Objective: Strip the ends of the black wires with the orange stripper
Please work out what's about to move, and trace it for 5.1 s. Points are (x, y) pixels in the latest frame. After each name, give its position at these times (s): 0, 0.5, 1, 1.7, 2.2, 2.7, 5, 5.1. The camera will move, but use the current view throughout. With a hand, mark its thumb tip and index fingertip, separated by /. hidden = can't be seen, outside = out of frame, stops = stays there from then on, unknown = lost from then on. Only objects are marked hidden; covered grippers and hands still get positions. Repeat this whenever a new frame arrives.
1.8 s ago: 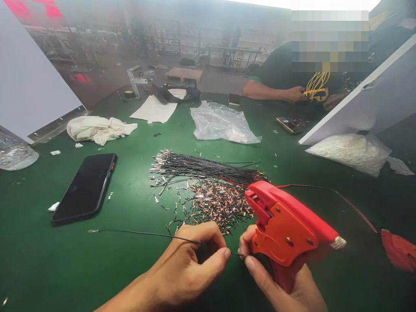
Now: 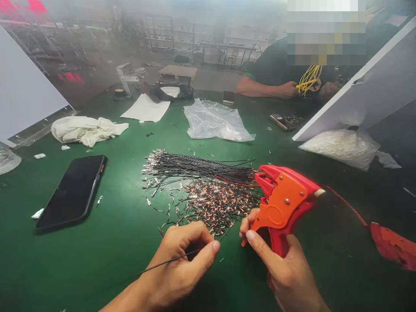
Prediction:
orange and red wire stripper: (283, 206) (263, 211) (273, 207) (257, 223) (251, 229) (256, 234) (258, 230) (258, 229)
thin black wire: (174, 259) (180, 271) (188, 264) (145, 257) hidden hidden (190, 264) (190, 264)
left hand: (214, 243)/(205, 264) (221, 255)/(217, 277) (207, 246)/(206, 269) (191, 219)/(190, 246) (206, 241)/(211, 263) (204, 241)/(212, 257) unknown
right hand: (248, 228)/(246, 227) (238, 241)/(235, 234) (251, 235)/(245, 225) (247, 285)/(224, 241) (208, 275)/(200, 273) (218, 293)/(198, 276) (249, 279)/(216, 231) (246, 280)/(214, 232)

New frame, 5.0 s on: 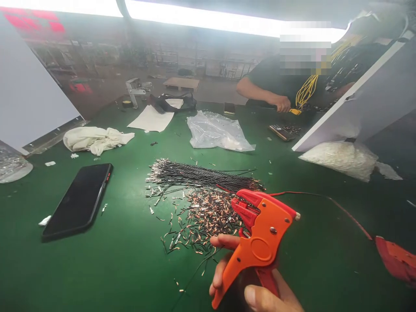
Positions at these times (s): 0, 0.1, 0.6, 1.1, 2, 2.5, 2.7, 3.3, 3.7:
orange and red wire stripper: (260, 241) (260, 241) (263, 237) (266, 233) (260, 240) (258, 249) (258, 251) (255, 250) (254, 251)
thin black wire: (194, 275) (194, 275) (194, 275) (194, 275) hidden hidden hidden (207, 281) hidden

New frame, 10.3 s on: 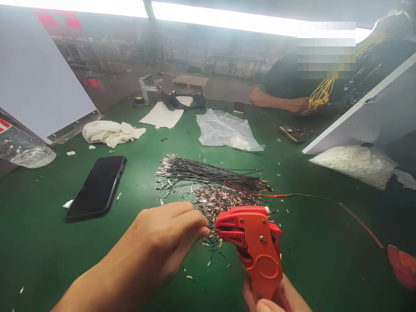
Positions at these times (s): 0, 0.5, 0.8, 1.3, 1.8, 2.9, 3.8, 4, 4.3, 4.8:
orange and red wire stripper: hidden hidden (305, 227) (269, 248) (232, 259) (275, 218) (268, 220) (267, 221) (265, 223) (271, 221)
thin black wire: (179, 232) (185, 233) (204, 246) (198, 250) (188, 255) (198, 251) (227, 238) (199, 213) (177, 251) (247, 268)
left hand: (198, 226)/(204, 235) (201, 221)/(203, 233) (215, 243)/(217, 259) (216, 250)/(215, 272) (216, 275)/(228, 289) (224, 247)/(229, 254) (227, 220)/(231, 236) (213, 216)/(218, 221) (218, 244)/(229, 236) (257, 287)/(259, 293)

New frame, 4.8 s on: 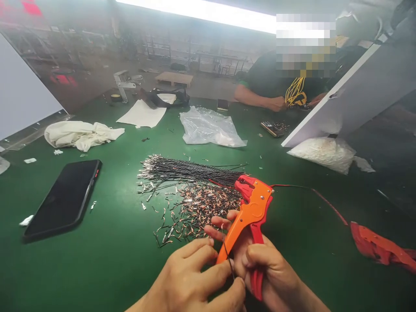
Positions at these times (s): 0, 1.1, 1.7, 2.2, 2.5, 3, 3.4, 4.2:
orange and red wire stripper: (252, 214) (248, 231) (247, 233) (249, 235) (251, 235) (251, 237) (250, 233) (269, 225)
thin black wire: (230, 264) (173, 218) (180, 219) (182, 225) (183, 231) (181, 236) (179, 232) (186, 234)
left hand: (239, 282)/(242, 287) (197, 218)/(199, 222) (202, 219)/(198, 229) (211, 227)/(201, 234) (214, 234)/(205, 241) (219, 240)/(209, 247) (218, 234)/(209, 241) (222, 245)/(227, 261)
right hand: (244, 266)/(234, 218) (237, 287)/(217, 250) (228, 283)/(215, 253) (227, 286)/(213, 263) (224, 276)/(214, 261) (227, 266)/(217, 267) (231, 265)/(226, 273) (232, 254)/(229, 244)

